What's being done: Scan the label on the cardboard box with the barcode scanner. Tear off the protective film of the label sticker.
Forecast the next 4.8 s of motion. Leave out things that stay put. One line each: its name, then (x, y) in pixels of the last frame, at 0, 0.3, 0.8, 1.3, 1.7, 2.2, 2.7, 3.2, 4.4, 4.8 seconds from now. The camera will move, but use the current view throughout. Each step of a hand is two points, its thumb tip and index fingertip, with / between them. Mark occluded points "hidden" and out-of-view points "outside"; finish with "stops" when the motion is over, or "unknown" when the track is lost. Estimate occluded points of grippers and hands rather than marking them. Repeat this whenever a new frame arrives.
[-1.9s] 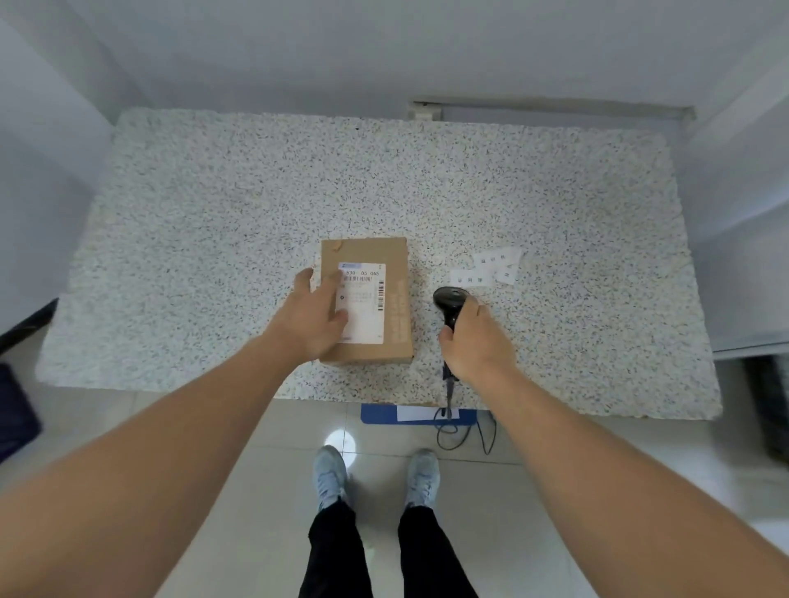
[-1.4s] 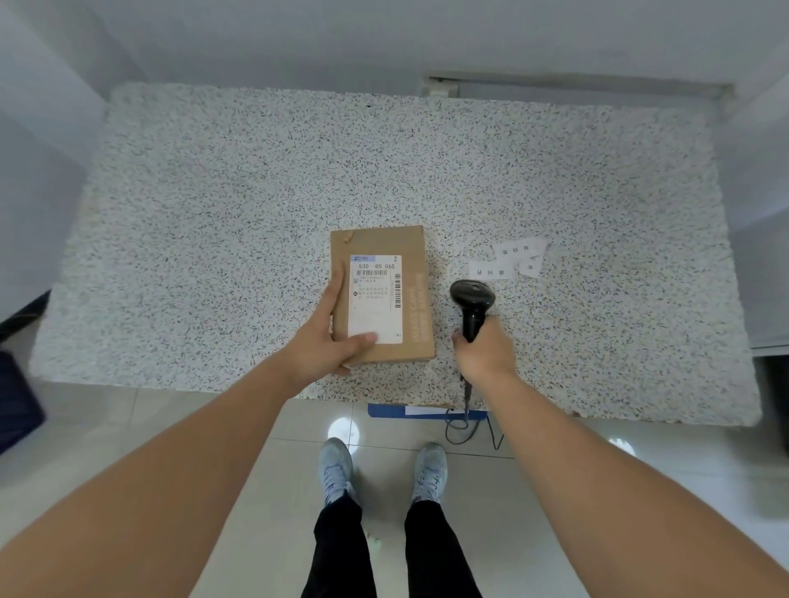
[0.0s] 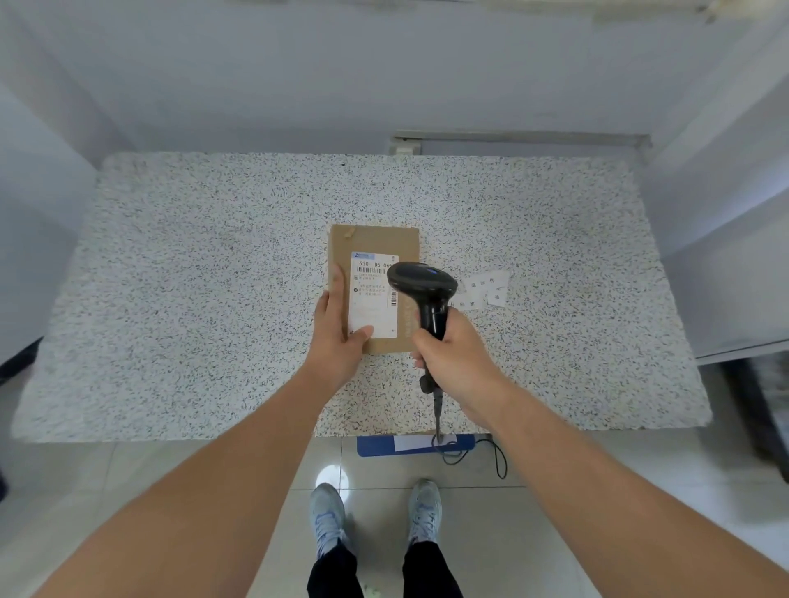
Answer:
cardboard box: (375, 289) (379, 308) (375, 320) (374, 319) (374, 326) stops
black barcode scanner: (429, 313) (445, 325) (466, 344) (466, 348) (470, 348) (466, 357) stops
white label sticker: (466, 298) (466, 298) (466, 298) (466, 298) (466, 298) (466, 298) (466, 298) (472, 290) (576, 194) outside
left hand: (363, 329)/(332, 265) (366, 345)/(339, 276) (363, 355)/(336, 293) (370, 357)/(336, 294) (380, 324)/(363, 282) (448, 286)/(453, 259) (441, 292)/(455, 279) (448, 293)/(453, 289) (546, 179)/(544, 206) outside
right hand: (418, 332)/(417, 330) (430, 344)/(435, 336) (453, 359)/(464, 352) (450, 359)/(464, 356) (457, 340)/(468, 349) (501, 305)/(489, 292) (473, 303)/(475, 304) (479, 301)/(477, 298) (585, 189)/(579, 161) outside

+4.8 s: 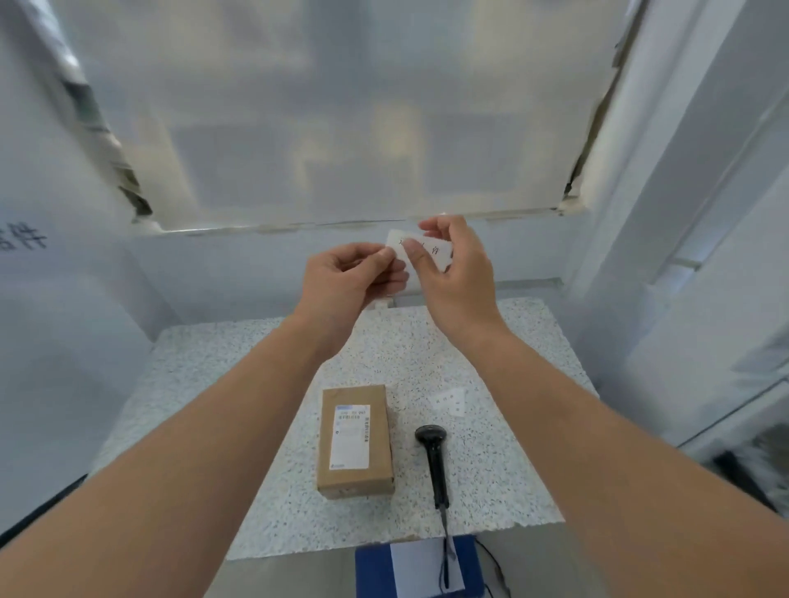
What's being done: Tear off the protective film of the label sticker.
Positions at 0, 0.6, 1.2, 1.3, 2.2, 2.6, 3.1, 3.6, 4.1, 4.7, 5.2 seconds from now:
white label sticker: (419, 250) (316, 163) (320, 200) (326, 205) (358, 226) (365, 236) (370, 242) (375, 250) (380, 258) (369, 298) (362, 313)
left hand: (387, 258)/(391, 259) (265, 171)/(271, 173) (284, 224)/(290, 227) (291, 235)/(298, 236) (311, 251)/(322, 252) (321, 265)/(330, 268) (326, 266)/(335, 273) (331, 272)/(340, 279) (341, 280)/(346, 282) (346, 287)/(348, 290) (348, 314)/(352, 319)
right hand: (406, 240)/(418, 229) (309, 163)/(302, 111) (308, 197)/(313, 146) (314, 203)/(319, 153) (349, 221)/(357, 177) (353, 233)/(361, 190) (357, 240)/(361, 196) (362, 249)/(366, 207) (366, 257)/(374, 216) (360, 284)/(368, 276) (367, 311)/(372, 313)

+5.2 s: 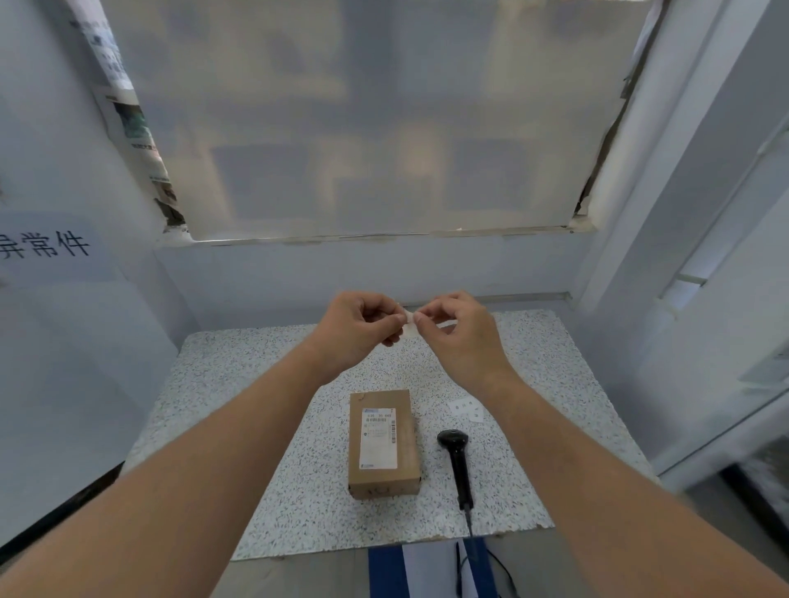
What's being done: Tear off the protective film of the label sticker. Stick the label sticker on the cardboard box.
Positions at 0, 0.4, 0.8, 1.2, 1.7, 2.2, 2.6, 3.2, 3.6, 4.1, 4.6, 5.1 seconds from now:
white label sticker: (412, 317) (393, 349) (385, 376) (400, 389) (395, 385) (403, 395) (400, 395) (389, 397) (387, 391) (386, 400) stops
translucent sticker backing film: hidden (379, 356) (355, 393) (337, 421) hidden hidden hidden hidden hidden hidden hidden hidden
left hand: (399, 317)/(402, 322) (369, 347)/(365, 357) (333, 389)/(326, 401) (326, 414)/(323, 421) (365, 392)/(365, 398) (392, 392)/(388, 397) (380, 396)/(377, 397) (372, 400)/(369, 399) stops
right hand: (417, 315)/(420, 317) (409, 335)/(408, 344) (407, 368)/(404, 374) (414, 380)/(411, 384) (400, 380)/(405, 386) (404, 390)/(410, 394) (415, 386)/(416, 387) (403, 396)/(405, 396) (403, 385)/(404, 388) (401, 392)/(403, 395) stops

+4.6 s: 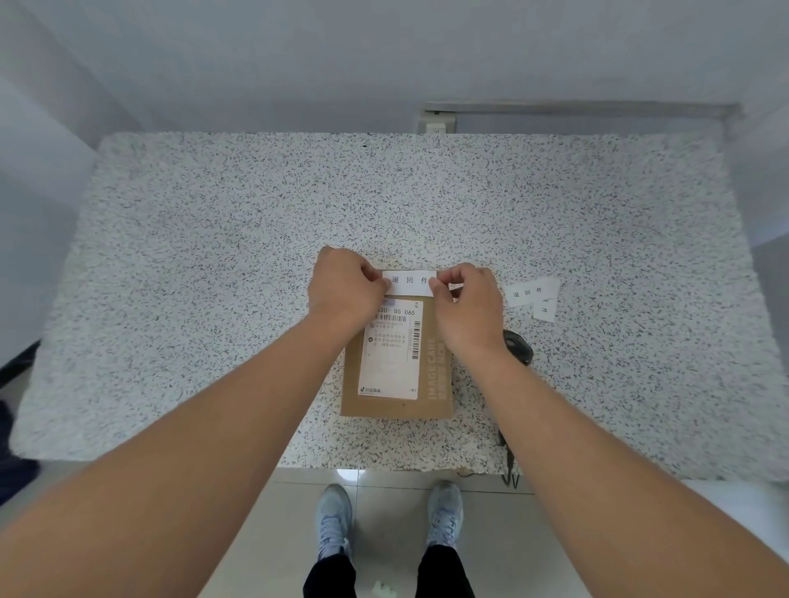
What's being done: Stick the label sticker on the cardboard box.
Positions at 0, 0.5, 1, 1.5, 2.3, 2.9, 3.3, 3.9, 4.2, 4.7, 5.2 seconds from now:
cardboard box: (398, 345) (398, 345) (398, 345) (398, 345) (398, 344) (397, 349) (396, 357) (395, 358) (385, 349) (235, 333) hidden
white label sticker: (409, 282) (408, 284) (409, 284) (411, 284) (407, 285) (405, 289) (405, 298) (406, 299) (400, 281) (289, 127) hidden
left hand: (386, 278)/(378, 282) (386, 279)/(379, 286) (383, 280)/(362, 281) (394, 272)/(353, 274) (389, 288)/(349, 276) (371, 331)/(344, 285) (382, 380)/(372, 320) (388, 400)/(381, 344) (375, 398)/(367, 333) (263, 398)/(243, 260) unknown
right hand: (436, 276)/(440, 280) (437, 278)/(439, 281) (436, 278)/(454, 270) (415, 270)/(445, 271) (422, 282)/(444, 266) (436, 318)/(447, 286) (417, 374)/(425, 331) (411, 392)/(425, 347) (402, 390)/(419, 337) (316, 388)/(363, 284) unknown

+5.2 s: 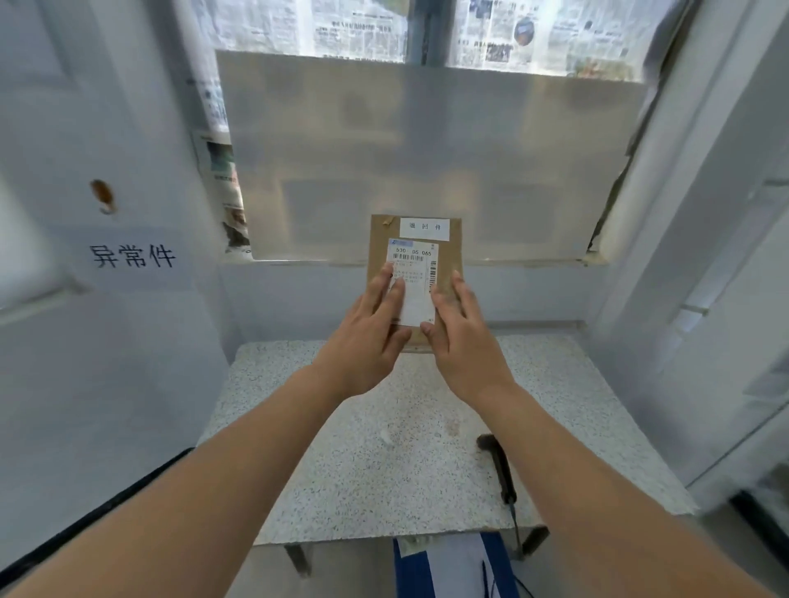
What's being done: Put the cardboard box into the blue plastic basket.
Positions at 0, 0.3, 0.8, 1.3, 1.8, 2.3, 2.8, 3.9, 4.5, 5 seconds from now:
cardboard box: (414, 282) (434, 258) (355, 280) hidden hidden hidden hidden outside outside outside
white label sticker: (424, 228) (431, 184) (320, 127) hidden hidden hidden hidden outside outside outside
left hand: (410, 327)/(397, 277) (428, 318)/(400, 252) (347, 382)/(284, 274) outside unknown
right hand: (427, 319)/(436, 283) (445, 303)/(448, 257) (378, 350)/(371, 268) outside unknown

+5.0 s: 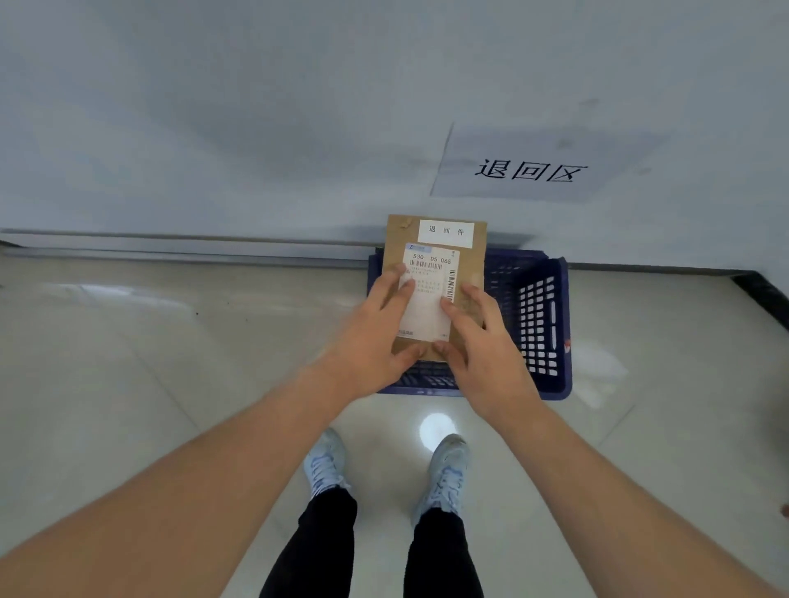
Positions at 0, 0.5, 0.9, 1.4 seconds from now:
cardboard box: (433, 289) (424, 314) (415, 314) (416, 314)
white label sticker: (445, 233) (431, 278) (421, 286) (422, 288)
left hand: (422, 345)/(404, 278) (419, 352)/(406, 306) stops
right hand: (444, 344)/(448, 301) (432, 351)/(433, 322) (425, 346)/(423, 321) (431, 345)/(424, 320)

